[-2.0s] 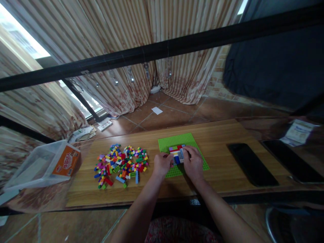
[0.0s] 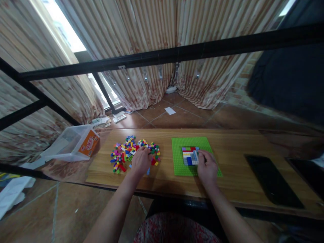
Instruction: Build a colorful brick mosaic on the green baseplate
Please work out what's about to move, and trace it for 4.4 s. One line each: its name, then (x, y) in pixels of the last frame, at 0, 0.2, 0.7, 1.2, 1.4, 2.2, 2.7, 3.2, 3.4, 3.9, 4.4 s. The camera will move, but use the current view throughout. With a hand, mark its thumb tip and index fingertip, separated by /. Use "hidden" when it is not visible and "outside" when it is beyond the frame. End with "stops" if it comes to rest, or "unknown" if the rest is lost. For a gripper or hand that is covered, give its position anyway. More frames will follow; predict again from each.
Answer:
dark green brick: hidden (169, 161) (185, 160) (186, 160) (186, 160) hidden hidden hidden hidden hidden hidden
left hand: (151, 155)/(151, 157) (166, 162)/(166, 163) (186, 164)/(183, 163) (183, 166)/(185, 162) (183, 165)/(186, 161) (182, 164)/(185, 163) (191, 176)/(190, 159) (195, 179)/(192, 161) (194, 179)/(191, 161) (195, 182)/(191, 164) (185, 184)/(184, 166)
right hand: (202, 154)/(197, 152) (202, 154)/(197, 151) (202, 154)/(197, 151) (202, 154)/(198, 151) (195, 153)/(197, 149) (186, 155)/(193, 146) (224, 179)/(223, 169) (215, 184)/(216, 172) (215, 184)/(215, 173) (215, 183)/(217, 172) (207, 165)/(210, 156)

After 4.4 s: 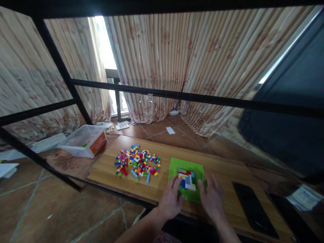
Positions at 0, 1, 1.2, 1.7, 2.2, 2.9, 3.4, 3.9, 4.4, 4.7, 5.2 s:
left hand: (180, 197)/(182, 180) (172, 194)/(174, 174) (172, 195)/(175, 175) (172, 193)/(176, 175) (172, 190)/(176, 175) (178, 193)/(182, 179) (176, 193)/(178, 175) (177, 196)/(179, 175) (170, 196)/(174, 181) (143, 187)/(145, 180) (135, 183)/(135, 175)
right hand: (201, 182)/(204, 176) (179, 157)/(184, 149) (174, 168)/(180, 159) (177, 157)/(184, 149) (174, 165)/(181, 158) (194, 161)/(190, 160) (199, 163)/(194, 162) (194, 165)/(189, 163) (177, 171)/(181, 164) (172, 169)/(179, 161) (159, 174)/(159, 171)

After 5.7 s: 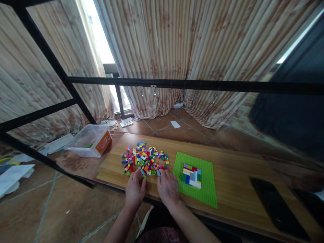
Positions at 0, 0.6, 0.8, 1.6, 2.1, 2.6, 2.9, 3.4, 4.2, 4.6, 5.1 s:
long light blue brick: (159, 173) (195, 163) (190, 164) stops
left hand: (144, 178)/(141, 169) (172, 170)/(173, 164) (182, 161)/(185, 158) (186, 163)/(187, 159) (185, 164)/(188, 162) (185, 163)/(187, 160) (183, 164)/(185, 160) (181, 163)/(183, 158) (146, 171)/(147, 165) (142, 172)/(141, 167) (143, 170)/(140, 168)
right hand: (161, 177)/(158, 172) (196, 166)/(192, 163) (194, 165)/(190, 163) (193, 165)/(190, 163) (191, 165)/(189, 163) (197, 171)/(200, 165) (192, 183)/(196, 170) (187, 178)/(192, 164) stops

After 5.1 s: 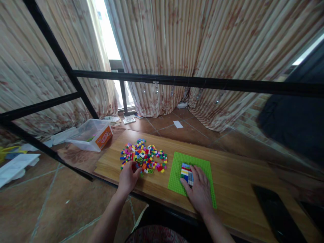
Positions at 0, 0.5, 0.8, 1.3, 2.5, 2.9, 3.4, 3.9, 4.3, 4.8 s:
long light blue brick: hidden (169, 167) (184, 171) (186, 177) (156, 175) (156, 163) (155, 163) (169, 171) (186, 166) (188, 166)
left hand: (140, 168)/(137, 165) (166, 167)/(165, 164) (183, 168)/(184, 166) (185, 175)/(188, 174) (156, 166)/(156, 168) (155, 156)/(154, 156) (152, 158)/(153, 157) (167, 167)/(167, 166) (182, 166)/(184, 165) (181, 163)/(184, 165)
right hand: (183, 179)/(190, 167) (190, 177)/(200, 166) (193, 177)/(199, 167) (192, 177)/(190, 172) (159, 164)/(159, 167) (156, 157)/(155, 158) (157, 157)/(157, 158) (172, 172)/(169, 170) (190, 168)/(188, 168) (192, 167)/(193, 166)

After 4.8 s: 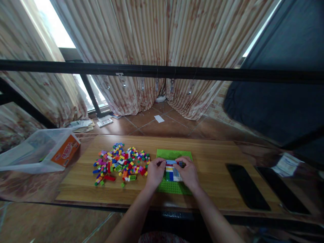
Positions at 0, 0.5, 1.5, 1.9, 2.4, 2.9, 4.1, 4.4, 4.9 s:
left hand: (165, 162)/(167, 163) (165, 161)/(168, 163) (166, 161)/(168, 162) (165, 161)/(168, 163) (182, 179)/(176, 162) (185, 185)/(177, 163) (109, 173)/(113, 164) (114, 171)/(115, 160) (121, 172)/(133, 174)
right hand: (175, 163)/(176, 162) (178, 161)/(178, 161) (176, 161)/(174, 162) (176, 160)/(175, 162) (195, 170)/(191, 168) (192, 176)/(190, 173) (192, 177)/(191, 173) (192, 176)/(191, 173) (191, 172)/(189, 170)

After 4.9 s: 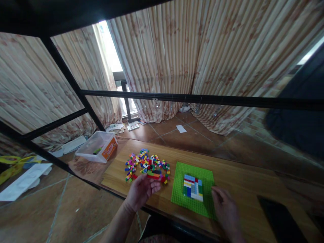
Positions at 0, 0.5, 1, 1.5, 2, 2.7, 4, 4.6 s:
clump of multicolored bricks: (156, 177) (180, 193) (186, 199) (185, 200) (184, 198) (188, 202) (169, 194) (159, 180)
left hand: (149, 174)/(157, 178) (182, 193)/(184, 198) (191, 205)/(192, 203) (188, 206)/(190, 205) (187, 202)/(189, 208) (196, 214)/(193, 209) (168, 189)/(170, 195) (161, 183)/(166, 190)
right hand: (212, 191)/(210, 189) (184, 186)/(178, 183) (196, 188)/(190, 186) (198, 201)/(191, 204) (194, 202)/(191, 213) (199, 200)/(190, 204) (174, 187)/(171, 189) (161, 178)/(159, 186)

